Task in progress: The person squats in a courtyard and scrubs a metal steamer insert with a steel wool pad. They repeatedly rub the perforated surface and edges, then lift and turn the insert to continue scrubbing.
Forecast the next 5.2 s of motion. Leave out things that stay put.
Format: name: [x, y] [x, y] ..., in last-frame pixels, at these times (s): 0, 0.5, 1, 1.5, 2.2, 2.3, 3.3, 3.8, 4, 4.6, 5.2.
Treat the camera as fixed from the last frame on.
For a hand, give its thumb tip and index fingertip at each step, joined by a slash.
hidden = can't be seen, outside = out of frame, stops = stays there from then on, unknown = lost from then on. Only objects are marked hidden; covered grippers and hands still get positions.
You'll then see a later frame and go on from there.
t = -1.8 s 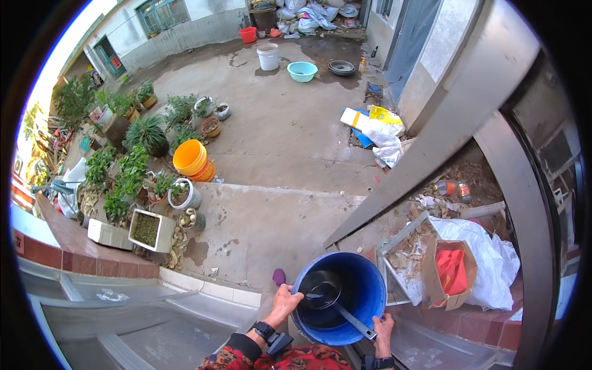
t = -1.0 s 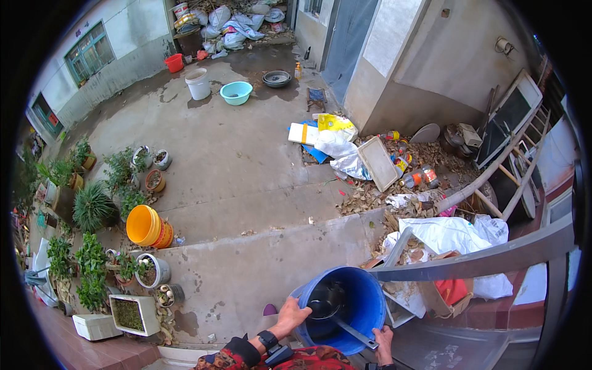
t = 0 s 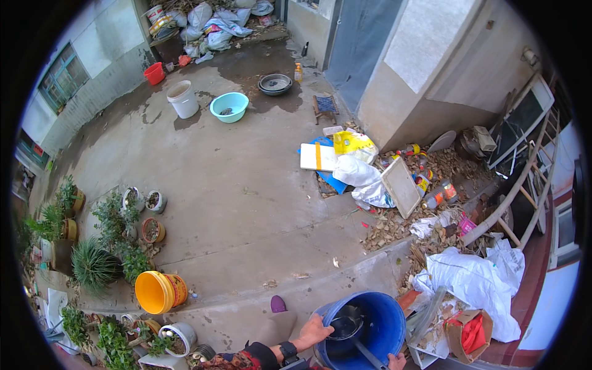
blue plastic bucket: [361, 331] [273, 221] [252, 151] [260, 113] [266, 106] stops
long-handled steel ladle: [344, 326] [344, 326] [344, 326] [344, 326] [344, 326] [344, 326] [261, 123] [262, 114] [264, 108] [268, 100] [264, 104]
folding stool with blue woven seat: [325, 107] [325, 107] [325, 107] [325, 107] [325, 107] [325, 107] [325, 107] [325, 107] [325, 107] [325, 107] [312, 91]
left hand: [332, 327]/[319, 319] [236, 235]/[230, 235] [224, 166]/[223, 170] [239, 125]/[235, 128] [248, 118]/[247, 119] [249, 119]/[247, 119] [274, 122]/[271, 130] [276, 112]/[278, 114] [272, 107]/[275, 106] [267, 99]/[272, 100] [271, 105]/[274, 106]
right hand: [389, 356]/[393, 354] [319, 231]/[323, 229] [287, 158]/[291, 160] [285, 119]/[289, 122] [284, 110]/[287, 111] [284, 111]/[287, 112] [303, 102]/[303, 104] [291, 77]/[290, 78] [290, 80]/[289, 82] [325, 108]/[326, 110] [278, 89]/[279, 91]

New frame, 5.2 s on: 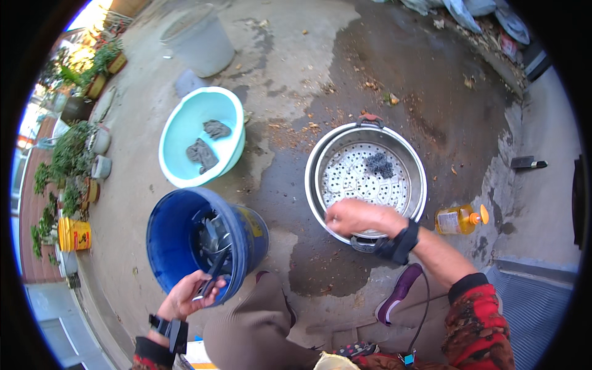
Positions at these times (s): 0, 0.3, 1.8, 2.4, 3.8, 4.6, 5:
long-handled steel ladle: [215, 240] [218, 236] [179, 248] [325, 183] [257, 158] [207, 234] [202, 237]
left hand: [206, 274]/[221, 278] [218, 263]/[220, 270] [196, 347]/[200, 337] [273, 281]/[276, 279] [215, 310]/[212, 278] [184, 272]/[193, 268] [181, 279]/[168, 258]
right hand: [330, 230]/[337, 230] [421, 197]/[421, 188] [460, 218]/[457, 214] [471, 218]/[468, 210] [477, 211]/[472, 205] [485, 210]/[479, 204] [485, 211]/[479, 204]

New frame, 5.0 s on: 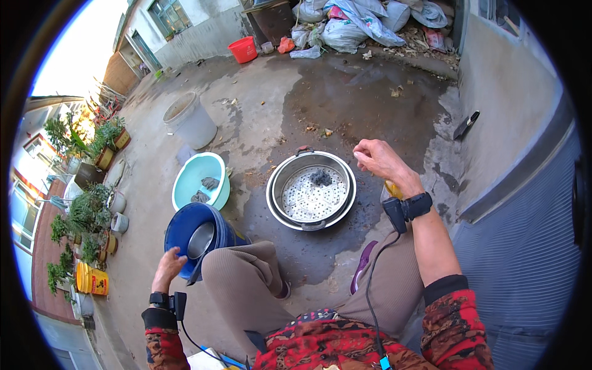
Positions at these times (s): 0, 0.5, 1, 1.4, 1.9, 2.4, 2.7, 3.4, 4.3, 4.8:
steel wool pad: [320, 178] [320, 178] [320, 178] [320, 178] [320, 178] [318, 183] [321, 190] [381, 188] [380, 188] [349, 180]
left hand: [185, 256]/[178, 247] [293, 185]/[297, 184] [308, 233]/[309, 238] [315, 223]/[315, 225] [317, 217]/[318, 218] [311, 211]/[313, 213] [316, 194]/[323, 194] [384, 189]/[383, 188] [379, 189]/[379, 186] [346, 183]/[349, 182]
right hand: [356, 155]/[356, 155] [400, 150]/[403, 157] [400, 176]/[405, 169] [406, 184]/[407, 179] [356, 174]/[359, 170] [326, 184]/[322, 182] [327, 187]/[322, 188] [405, 171]/[404, 180] [403, 174]/[404, 180] [374, 171]/[372, 173]

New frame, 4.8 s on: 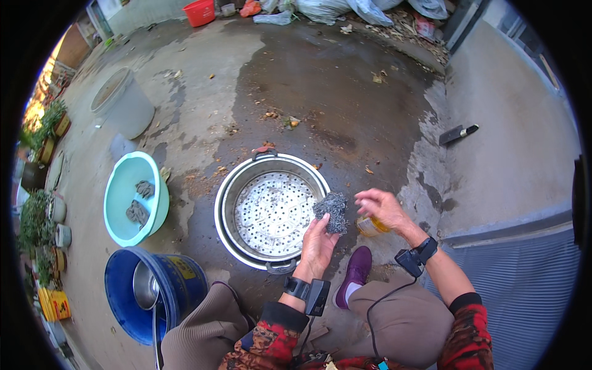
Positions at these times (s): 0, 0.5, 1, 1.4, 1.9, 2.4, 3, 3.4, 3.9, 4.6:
steel wool pad: [331, 212] [310, 207] [278, 197] [266, 216] [267, 220] [269, 185] [247, 215] [247, 212] [254, 194] [278, 198]
left hand: [326, 216]/[328, 210] [270, 238]/[262, 237] [259, 255]/[243, 251] [255, 254]/[240, 246] stops
right hand: [363, 200]/[358, 198] [313, 204]/[312, 203] [287, 204]/[285, 200] [279, 215]/[272, 214] [281, 210]/[274, 209] [275, 198]/[271, 197] [262, 209]/[257, 209] [260, 208]/[254, 206] [263, 208]/[259, 206] [287, 204]/[281, 202]

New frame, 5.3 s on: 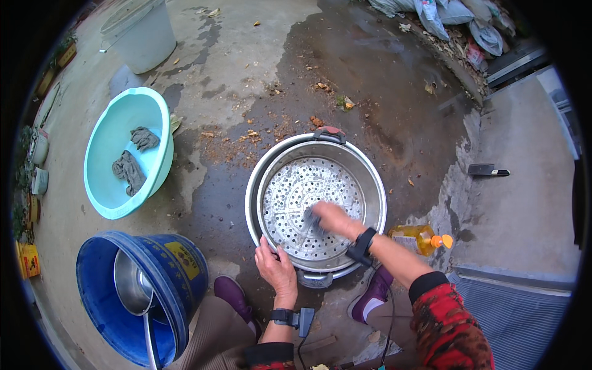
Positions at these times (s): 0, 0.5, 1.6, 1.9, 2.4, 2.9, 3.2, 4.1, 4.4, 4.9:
steel wool pad: [314, 219] [321, 182] [313, 189] [310, 193] [313, 196] [306, 206] [305, 211] [313, 210] [319, 217] [317, 218]
right hand: [326, 214]/[319, 210] [322, 194]/[317, 189] [318, 197]/[315, 195] [319, 197]/[314, 193] [323, 192]/[319, 189] [315, 201]/[311, 194] [314, 204]/[312, 196] [322, 219]/[314, 208] [327, 224]/[318, 214] [327, 217]/[323, 214]

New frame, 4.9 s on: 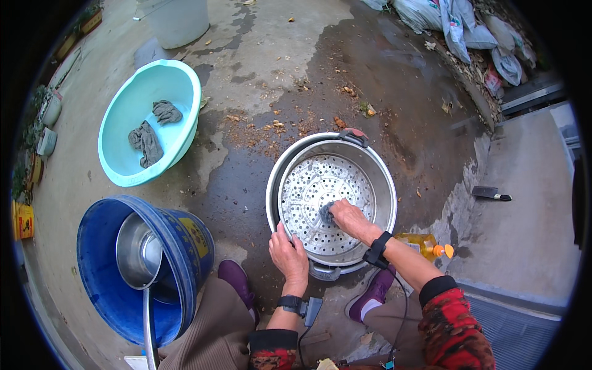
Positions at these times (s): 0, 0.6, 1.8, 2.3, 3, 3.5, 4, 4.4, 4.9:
steel wool pad: [328, 215] [326, 200] [320, 211] [326, 203] [330, 204] [325, 213] [318, 190] [318, 180] [298, 175]
right hand: [337, 215]/[334, 211] [333, 198]/[332, 197] [327, 202]/[328, 199] [331, 197]/[331, 193] [335, 196]/[335, 191] [331, 210]/[327, 207] [325, 192]/[320, 190] [326, 185]/[318, 180] [307, 182]/[300, 177]

